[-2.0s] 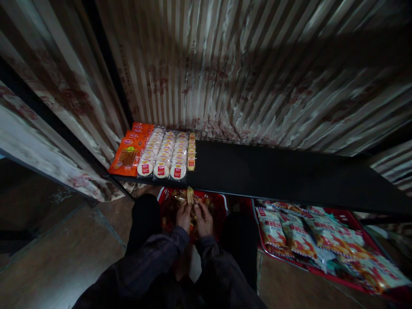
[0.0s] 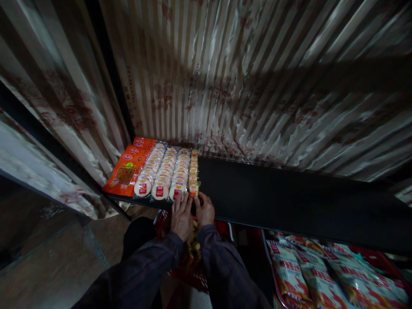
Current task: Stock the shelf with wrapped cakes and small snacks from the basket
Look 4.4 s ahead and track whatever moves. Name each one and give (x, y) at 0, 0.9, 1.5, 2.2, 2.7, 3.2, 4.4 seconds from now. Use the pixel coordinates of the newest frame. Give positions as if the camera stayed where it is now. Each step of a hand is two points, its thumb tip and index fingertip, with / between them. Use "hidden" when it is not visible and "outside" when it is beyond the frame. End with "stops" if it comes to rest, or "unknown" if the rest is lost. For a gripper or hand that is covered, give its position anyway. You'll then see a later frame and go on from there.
right hand: (196, 197)/(196, 193) (195, 196)/(195, 194) (196, 197)/(195, 198) (196, 200)/(195, 199) (199, 194)/(198, 190) (195, 186)/(197, 182) (195, 183)/(196, 178)

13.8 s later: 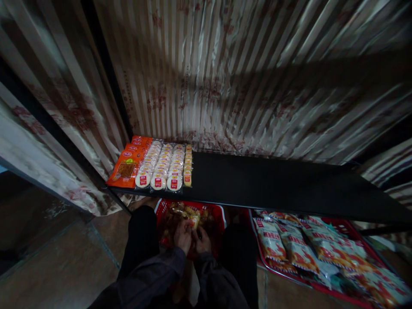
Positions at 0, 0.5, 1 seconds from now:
small yellow wrapped snack: (194, 221) (197, 214) (206, 197)
left hand: (187, 227)/(192, 224) (192, 220)/(195, 215) (199, 206)/(202, 201)
right hand: (193, 228)/(193, 227) (199, 220)/(199, 217) (205, 205)/(206, 201)

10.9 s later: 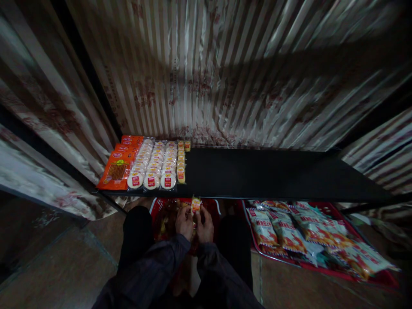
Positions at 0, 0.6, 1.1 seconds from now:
small yellow wrapped snack: (196, 206) (196, 198) (197, 195)
left hand: (190, 214)/(193, 209) (192, 209)/(195, 203) (191, 204)/(195, 199)
right hand: (197, 211)/(198, 206) (200, 204)/(200, 203) (199, 202)/(199, 199)

